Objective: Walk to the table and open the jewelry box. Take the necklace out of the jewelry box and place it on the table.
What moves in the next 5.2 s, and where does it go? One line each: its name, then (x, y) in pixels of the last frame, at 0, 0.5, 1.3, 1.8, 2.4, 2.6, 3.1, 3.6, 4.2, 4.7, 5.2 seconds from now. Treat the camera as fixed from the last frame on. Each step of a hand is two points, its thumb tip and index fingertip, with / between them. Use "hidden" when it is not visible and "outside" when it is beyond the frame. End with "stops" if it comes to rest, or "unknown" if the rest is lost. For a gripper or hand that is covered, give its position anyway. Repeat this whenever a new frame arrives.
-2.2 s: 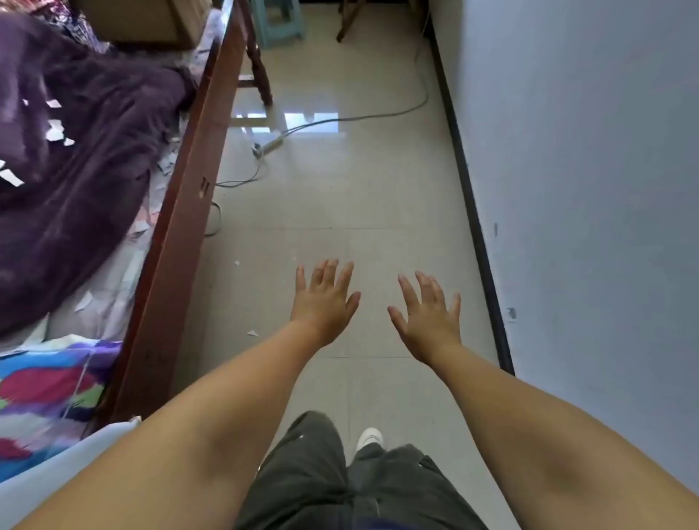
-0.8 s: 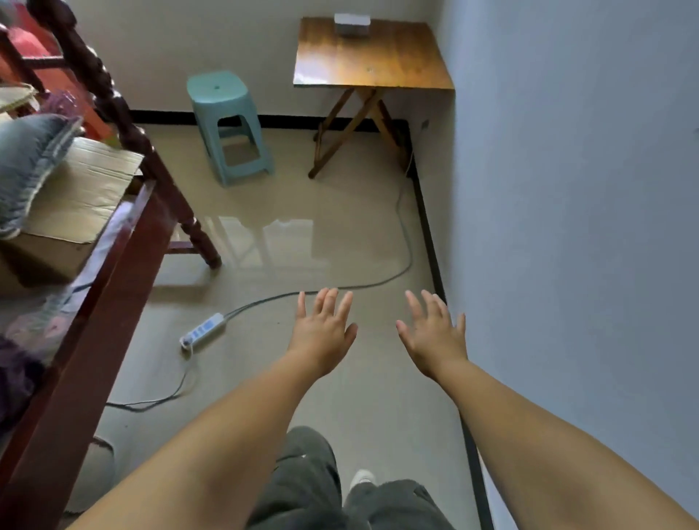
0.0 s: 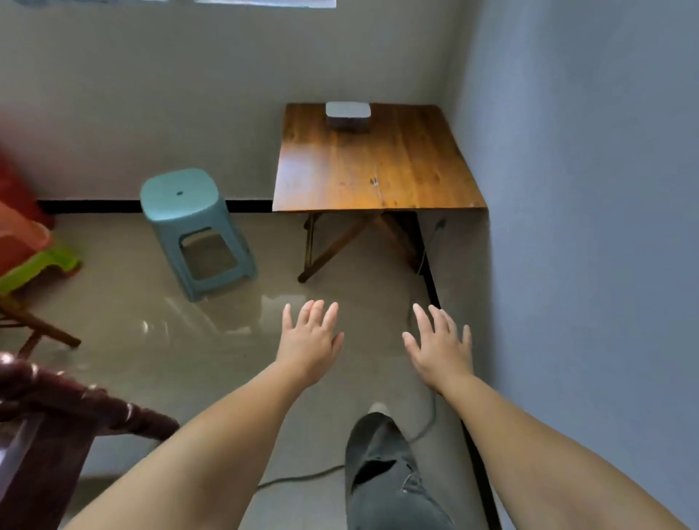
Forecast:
clear jewelry box with white lid: (347, 115) (347, 115) (347, 115) (353, 118) (356, 120) (356, 116) (355, 131) (355, 125) stops
silver necklace with small white pendant: hidden hidden hidden hidden (339, 136) (339, 136) (339, 136) (339, 136) (336, 142) (345, 100) (348, 115)
left hand: (339, 327)/(332, 297) (348, 187)/(338, 175) (328, 114)/(317, 115) (337, 123)/(331, 122) (337, 116)/(332, 110) (334, 99)/(334, 102) (333, 124)/(334, 124) (332, 136)/(331, 134) (333, 138)/(330, 135) (346, 112)/(349, 113) (338, 119)/(334, 125)
right hand: (408, 331)/(418, 304) (397, 186)/(402, 174) (369, 116)/(376, 114) (369, 125)/(375, 121) (377, 118)/(380, 115) (378, 104)/(376, 104) (376, 122)/(375, 124) (345, 123)/(343, 126) (337, 136)/(337, 138) (345, 97)/(343, 98) (364, 116)/(361, 116)

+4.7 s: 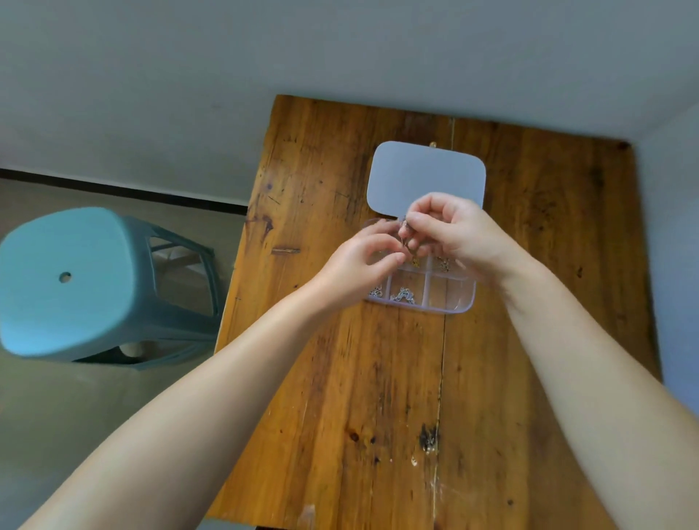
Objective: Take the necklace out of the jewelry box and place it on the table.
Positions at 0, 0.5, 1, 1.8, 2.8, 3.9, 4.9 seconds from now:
silver necklace with small white pendant: (404, 233) (403, 315) (364, 375) (375, 379) stops
gold necklace with red pendant: (412, 259) (412, 259) (412, 259) (407, 254) (459, 269) (408, 397) (410, 393)
left hand: (401, 254)/(410, 253) (368, 312)/(353, 335) (354, 312)/(350, 322) (376, 272)/(373, 265) (434, 257)/(418, 285) (425, 339)/(420, 336) (430, 285)/(430, 261)
right hand: (406, 216)/(401, 222) (451, 303)/(440, 301) (376, 419)/(370, 422) (423, 255)/(418, 254) (494, 264)/(487, 270) (423, 412)/(422, 418) (459, 243)/(454, 248)

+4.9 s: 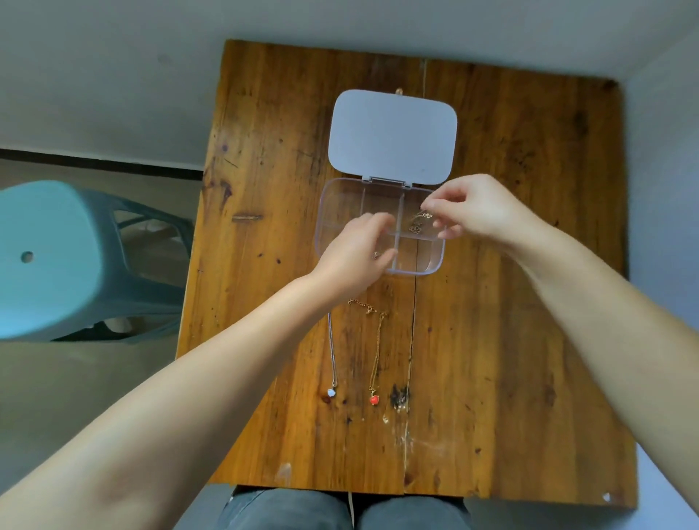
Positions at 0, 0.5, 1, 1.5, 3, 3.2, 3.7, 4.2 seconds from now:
rose-gold necklace with flower pendant: (422, 219) (501, 275) (471, 361) (444, 371) (452, 360) stops
silver necklace with round pale-blue pendant: (341, 253) (341, 253) (341, 253) (341, 253) (335, 249) (363, 244) (525, 288) (564, 338)
left hand: (395, 248)/(396, 222) (461, 246)/(453, 276) (489, 306)/(474, 319) (447, 312)/(448, 316) (327, 256)/(316, 245) (374, 256)/(377, 221) (469, 287)/(466, 313) (497, 389)/(507, 399)
right hand: (424, 201)/(419, 207) (548, 287)/(536, 282) (449, 407)/(449, 399) (428, 405)/(437, 399) (342, 229)/(348, 234) (377, 210)/(371, 220) (602, 258)/(595, 262) (642, 282)/(637, 271)

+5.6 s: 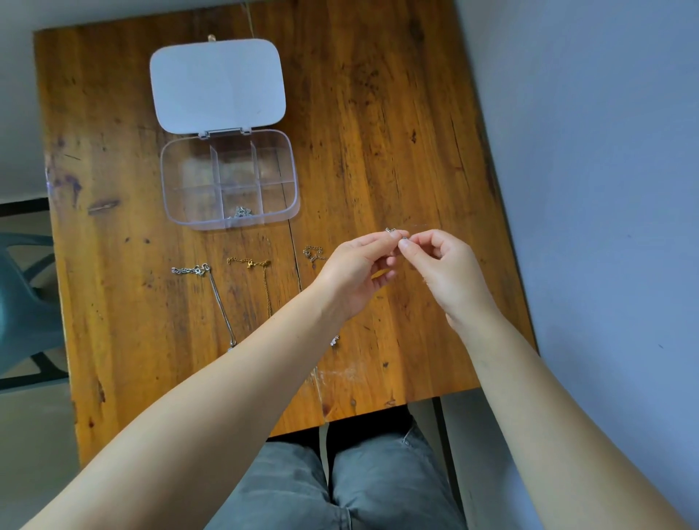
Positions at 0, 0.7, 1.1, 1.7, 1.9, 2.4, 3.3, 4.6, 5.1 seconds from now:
silver necklace with round pale-blue pendant: (394, 236) (397, 268) (383, 296) (381, 303) stops
thin silver necklace with small crystal pendant: (241, 213) (241, 213) (241, 213) (241, 213) (241, 213) (245, 219) (209, 180) (481, 232) (492, 206)
left hand: (400, 237)/(411, 241) (369, 211)/(375, 218) (376, 232)/(378, 239) (264, 207)/(269, 212) (202, 229)/(198, 220) (204, 217)/(202, 220) (214, 211)/(232, 182) (462, 238)/(483, 225) (467, 178)/(482, 168)
right hand: (402, 236)/(400, 242) (414, 306)/(411, 303) (401, 339)/(396, 329) (320, 217)/(312, 215) (238, 192)/(236, 190) (256, 215)/(257, 214) (218, 166)/(203, 172) (485, 231)/(482, 230) (520, 222)/(516, 216)

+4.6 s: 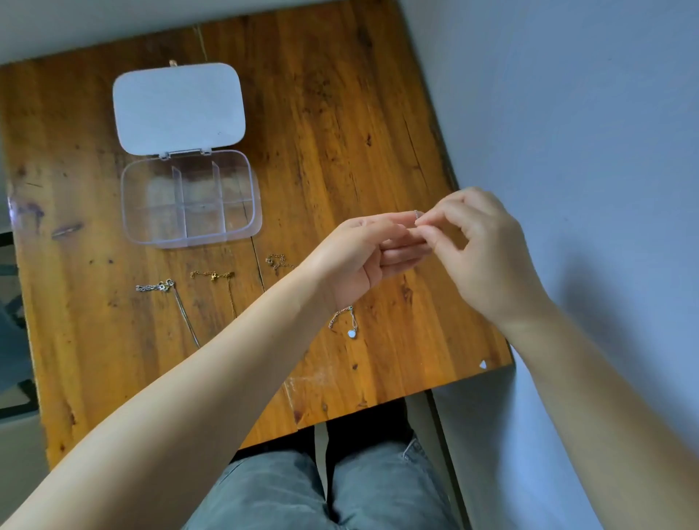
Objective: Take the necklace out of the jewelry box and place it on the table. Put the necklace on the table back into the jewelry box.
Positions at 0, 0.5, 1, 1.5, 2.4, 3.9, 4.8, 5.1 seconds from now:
silver necklace with small white pendant: (180, 309) (180, 309) (180, 309) (180, 309) (180, 309) (123, 165) (121, 151) (126, 140)
thin silver necklace with small crystal pendant: (416, 227) (421, 200) (424, 230) (384, 259) (339, 312) stops
left hand: (403, 234)/(424, 220) (400, 176)/(415, 165) (381, 176)/(395, 176) (372, 205)/(379, 207) (264, 246)/(273, 253) (126, 189)/(126, 192) (155, 187)/(161, 192) (142, 176)/(156, 180)
right hand: (420, 225)/(419, 225) (450, 214)/(442, 208) (451, 265)/(454, 262) (399, 318)/(396, 308) (355, 279)/(343, 272) (120, 111)/(112, 118) (88, 88)/(79, 95) (91, 72)/(82, 79)

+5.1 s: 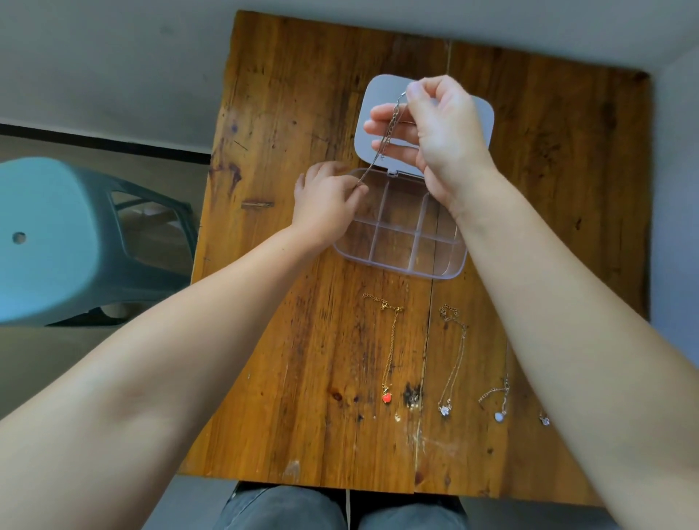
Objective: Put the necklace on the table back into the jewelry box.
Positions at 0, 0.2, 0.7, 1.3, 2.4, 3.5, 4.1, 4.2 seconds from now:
silver necklace with small white pendant: (379, 151) (373, 191) (363, 205) stops
gold necklace with red pendant: (392, 345) (392, 345) (392, 345) (390, 345) (409, 195) (397, 213) stops
silver necklace with round pale-blue pendant: (502, 389) (502, 389) (502, 389) (502, 389) (502, 389) (510, 370) (563, 358) (571, 339)
left hand: (362, 183)/(365, 188) (357, 197)/(363, 187) (353, 271)/(349, 252) (390, 391)/(384, 384) (399, 189)/(410, 188) (488, 409)/(491, 392) (521, 381)/(513, 380) (523, 368)/(521, 381)
right hand: (416, 87)/(403, 91) (386, 151)/(381, 154) (403, 252)/(393, 255) (397, 312)/(395, 309) (425, 177)/(422, 177) (508, 322)/(509, 319) (575, 312)/(571, 310) (601, 284)/(604, 280)

